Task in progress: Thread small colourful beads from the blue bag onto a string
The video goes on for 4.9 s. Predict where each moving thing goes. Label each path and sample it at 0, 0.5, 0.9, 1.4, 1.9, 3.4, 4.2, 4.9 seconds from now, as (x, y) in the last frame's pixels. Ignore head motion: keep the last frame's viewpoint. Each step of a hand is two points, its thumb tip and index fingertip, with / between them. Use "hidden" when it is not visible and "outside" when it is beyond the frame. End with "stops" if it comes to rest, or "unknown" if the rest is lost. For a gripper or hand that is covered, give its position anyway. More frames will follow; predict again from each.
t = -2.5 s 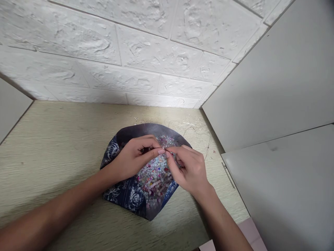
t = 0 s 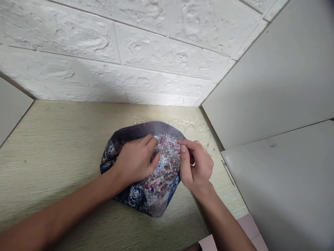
thin beading string: (178, 142) (176, 143) (177, 143) (176, 143) (174, 143) (169, 144) (168, 143) (165, 144)
left hand: (159, 152)/(155, 151) (158, 151)/(158, 153) (146, 144)/(151, 145) (164, 161)/(169, 154) (161, 156)/(167, 150) (161, 143)/(165, 143) (162, 146)/(166, 145) (163, 147)/(166, 150)
right hand: (183, 150)/(178, 144) (180, 151)/(175, 146) (180, 150)/(176, 145) (179, 151)/(175, 145) (178, 150)/(174, 145) (172, 150)/(168, 144) (171, 150)/(166, 145) (170, 152)/(162, 145)

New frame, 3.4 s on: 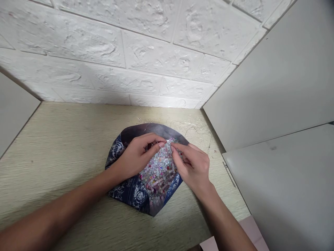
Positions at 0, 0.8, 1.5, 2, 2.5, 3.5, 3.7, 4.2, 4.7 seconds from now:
left hand: (164, 145)/(168, 145) (165, 147)/(169, 146) (166, 148)/(169, 151) (166, 147)/(164, 154) (160, 143)/(160, 150) (162, 146)/(162, 149) (163, 146)/(159, 153) (163, 156)/(168, 153) (164, 151)/(165, 153)

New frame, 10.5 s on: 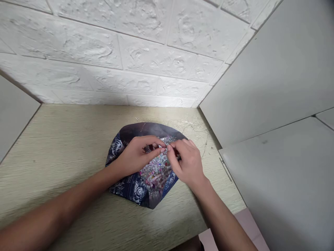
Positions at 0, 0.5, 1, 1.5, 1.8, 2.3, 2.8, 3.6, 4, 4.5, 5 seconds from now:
thin beading string: (169, 145) (162, 142) (157, 141) (156, 137) (153, 137) (156, 141) (153, 140) (152, 137) (151, 135) (154, 135) (155, 134)
small red bead: (165, 148) (160, 144) (155, 141) (154, 138) (151, 138) (152, 141) (150, 140) (149, 138) (148, 137) (150, 136) (151, 139)
left hand: (165, 150)/(166, 150) (160, 146)/(163, 146) (154, 143)/(158, 144) (153, 140)/(156, 138) (149, 139)/(153, 138) (151, 141)/(153, 139) (151, 141)/(153, 142) (149, 140)/(150, 140) (150, 139)/(151, 139) stops
right hand: (170, 148)/(169, 153) (165, 145)/(161, 145) (164, 145)/(162, 150) (160, 139)/(159, 144) (156, 138)/(156, 143) (160, 142)/(159, 149) (159, 142)/(159, 149) (159, 140)/(153, 145) (157, 139)/(153, 143) (160, 138)/(155, 141) (162, 136)/(156, 141)

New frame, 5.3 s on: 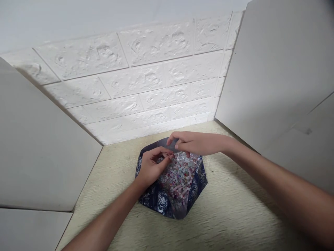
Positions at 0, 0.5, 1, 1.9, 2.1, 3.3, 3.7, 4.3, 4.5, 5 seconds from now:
left hand: (173, 156)/(173, 156) (171, 151)/(172, 151) (171, 151)/(174, 150) (171, 151)/(172, 150) (172, 151)/(172, 150) (172, 152)/(173, 150) (172, 152)/(172, 151) (172, 152)/(173, 150) (173, 152)/(172, 151) (173, 153)/(169, 143)
right hand: (178, 147)/(169, 148) (179, 145)/(175, 146) (175, 146)/(174, 149) (178, 145)/(178, 148) (177, 146)/(177, 150) (176, 146)/(176, 150) (178, 146)/(178, 149) (177, 149)/(176, 151) (177, 149)/(176, 152) (175, 149)/(176, 154)

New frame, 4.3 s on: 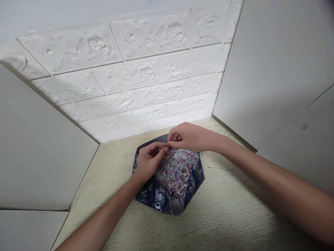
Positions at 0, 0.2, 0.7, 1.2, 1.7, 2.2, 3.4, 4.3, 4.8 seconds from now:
thin beading string: (169, 144) (168, 145) (169, 145) (169, 145) (174, 151) (164, 145) (169, 146) (170, 146) (168, 143)
left hand: (169, 149)/(170, 147) (169, 149)/(169, 148) (170, 150)/(166, 140) (160, 142)/(159, 143) (153, 141)/(152, 143) (155, 141)/(154, 143) (168, 153)/(168, 154) (171, 151)/(172, 151) (170, 150)/(170, 147)
right hand: (174, 146)/(173, 148) (174, 146)/(173, 149) (172, 147)/(173, 151) (174, 144)/(171, 146) (179, 152)/(178, 160) (165, 146)/(167, 157) (174, 147)/(175, 150) (174, 147)/(174, 149) (170, 145)/(172, 146)

